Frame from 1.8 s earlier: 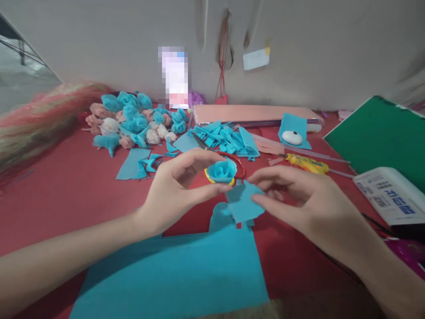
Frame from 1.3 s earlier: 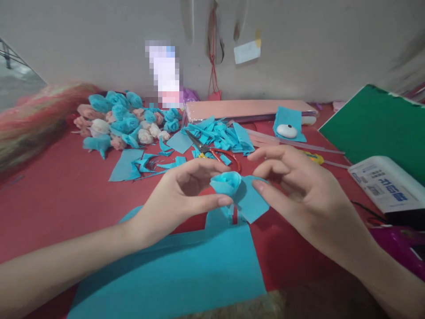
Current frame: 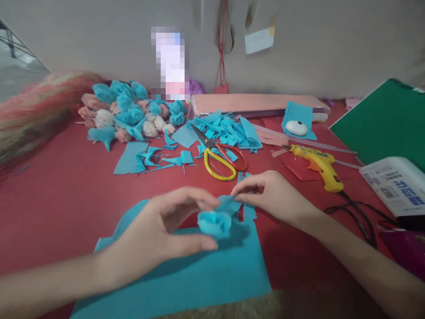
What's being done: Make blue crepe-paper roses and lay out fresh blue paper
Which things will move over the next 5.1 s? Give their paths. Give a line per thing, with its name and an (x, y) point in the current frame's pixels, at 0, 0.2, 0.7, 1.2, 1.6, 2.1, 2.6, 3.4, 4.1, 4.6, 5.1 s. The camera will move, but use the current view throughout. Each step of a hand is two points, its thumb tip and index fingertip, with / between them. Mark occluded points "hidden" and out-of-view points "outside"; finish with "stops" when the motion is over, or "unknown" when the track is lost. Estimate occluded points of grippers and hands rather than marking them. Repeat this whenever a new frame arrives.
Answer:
blue crepe-paper rose: (214, 223) (203, 274) (204, 289) (200, 288) (198, 287) (230, 236) (240, 197) (236, 155) (239, 177) (259, 170) (277, 163)
blue crepe-paper petal: (228, 206) (226, 205) (226, 209) (225, 210) (229, 191) (249, 203) (266, 191) (265, 163) (265, 177) (267, 182) (271, 172)
left hand: (218, 245)/(221, 210) (198, 308)/(205, 259) outside/(205, 271) (198, 311)/(207, 270) (193, 287)/(208, 268) (229, 244)/(238, 209) (249, 223)/(252, 169) (255, 172)/(242, 143) (250, 190)/(248, 157) (251, 198)/(257, 138) (246, 180)/(251, 171)
right hand: (236, 197)/(232, 200) (237, 196)/(231, 199) (236, 196)/(231, 200) (229, 198)/(221, 204) (237, 178)/(230, 180) (264, 190)/(246, 159) (284, 176)/(276, 166) (241, 186)/(244, 191) (247, 193)/(241, 188) (246, 186)/(245, 182) (249, 184)/(254, 182)

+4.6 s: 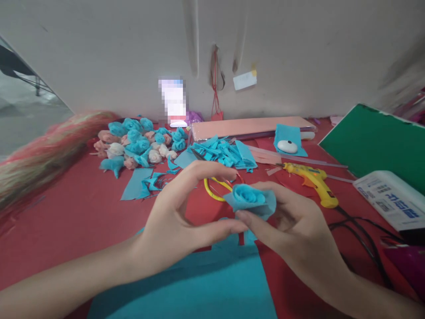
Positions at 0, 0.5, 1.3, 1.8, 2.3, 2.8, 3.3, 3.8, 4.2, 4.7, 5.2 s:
blue crepe-paper rose: (248, 197) (260, 192) (257, 196) (258, 199) (259, 193) (257, 192) (255, 196) (256, 201) (255, 199) (255, 210) (257, 212)
blue crepe-paper petal: (256, 207) (256, 200) (252, 205) (249, 211) (249, 212) (248, 211) (252, 203) (256, 205) (255, 205) (258, 214) (260, 215)
left hand: (242, 223)/(241, 176) (237, 207)/(240, 200) (237, 209)/(241, 205) (235, 212)/(244, 210) (235, 210)/(248, 208) (238, 213)/(244, 210) (237, 207)/(244, 208) (235, 207)/(242, 209) (237, 210)/(240, 209) (237, 212)/(240, 213) (238, 212)/(238, 210)
right hand: (239, 211)/(237, 208) (240, 210)/(244, 208) (240, 209)/(243, 198) (243, 205)/(249, 203) (246, 196)/(250, 198) (247, 199)/(253, 204) (244, 202)/(247, 200) (244, 205)/(245, 201) (243, 202)/(244, 200) (236, 221)/(245, 208) (241, 215)/(245, 210)

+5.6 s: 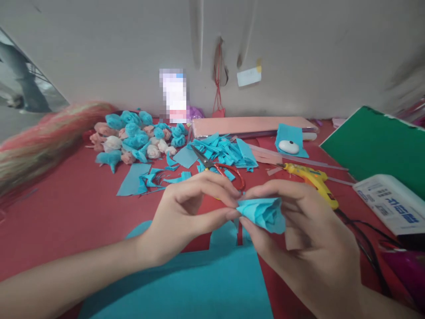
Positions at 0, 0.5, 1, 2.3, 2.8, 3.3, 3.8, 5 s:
blue crepe-paper rose: (264, 214) (256, 211) (256, 210) (253, 201) (253, 200) (251, 201) (252, 205) (254, 223)
blue crepe-paper petal: (272, 222) (268, 217) (270, 219) (250, 203) (248, 203) (246, 202) (247, 205) (250, 221)
left hand: (239, 214)/(240, 213) (235, 214)/(239, 206) (238, 218)/(235, 212) (236, 202)/(239, 200) (237, 214)/(243, 197) (235, 210)/(245, 196) (237, 215)/(246, 199) (239, 226)/(249, 215)
right hand: (248, 227)/(254, 200) (259, 212)/(265, 189) (264, 220)/(268, 195) (246, 204)/(244, 200) (248, 202)/(247, 197) (244, 205)/(244, 199) (245, 207)/(245, 206) (245, 205)/(240, 208)

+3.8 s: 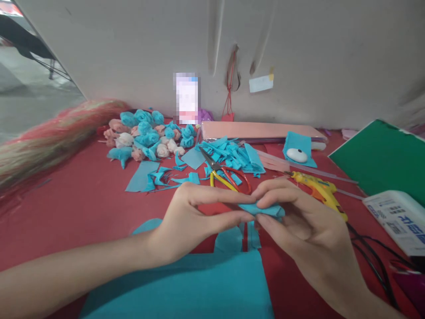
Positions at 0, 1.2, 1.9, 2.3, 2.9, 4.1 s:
blue crepe-paper rose: (267, 211) (267, 229) (267, 239) (267, 238) (270, 231) (259, 201)
blue crepe-paper petal: (262, 211) (263, 227) (265, 230) (266, 230) (260, 242) (255, 218)
left hand: (250, 220)/(261, 205) (251, 231)/(263, 221) (255, 236)/(269, 224) (256, 236)/(264, 222) (256, 229)/(255, 233) (251, 214)/(246, 214)
right hand: (258, 213)/(261, 212) (258, 211)/(253, 214) (260, 229)/(254, 225) (260, 230)/(255, 225) (264, 230)/(256, 229) (263, 211)/(257, 186)

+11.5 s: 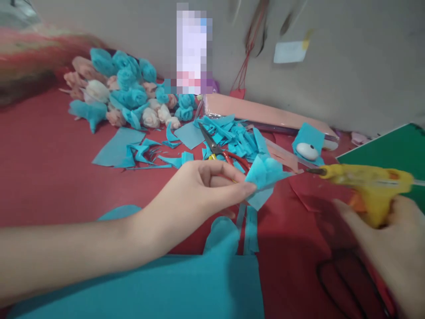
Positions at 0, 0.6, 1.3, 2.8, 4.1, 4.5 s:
blue crepe-paper rose: (264, 171) (284, 187) (292, 202) (299, 220) (306, 225) (301, 222)
blue crepe-paper petal: (262, 192) (284, 217) (288, 235) (295, 231) (298, 235) (296, 229)
yellow hot glue gun: (372, 186) (367, 203) stops
left hand: (255, 193)/(247, 194) (276, 209)/(263, 221) (276, 233)/(263, 231) (285, 249)/(270, 247) (275, 240)/(283, 259) (276, 241)/(281, 260)
right hand: (335, 203)/(356, 209) (326, 252)/(337, 267) unknown

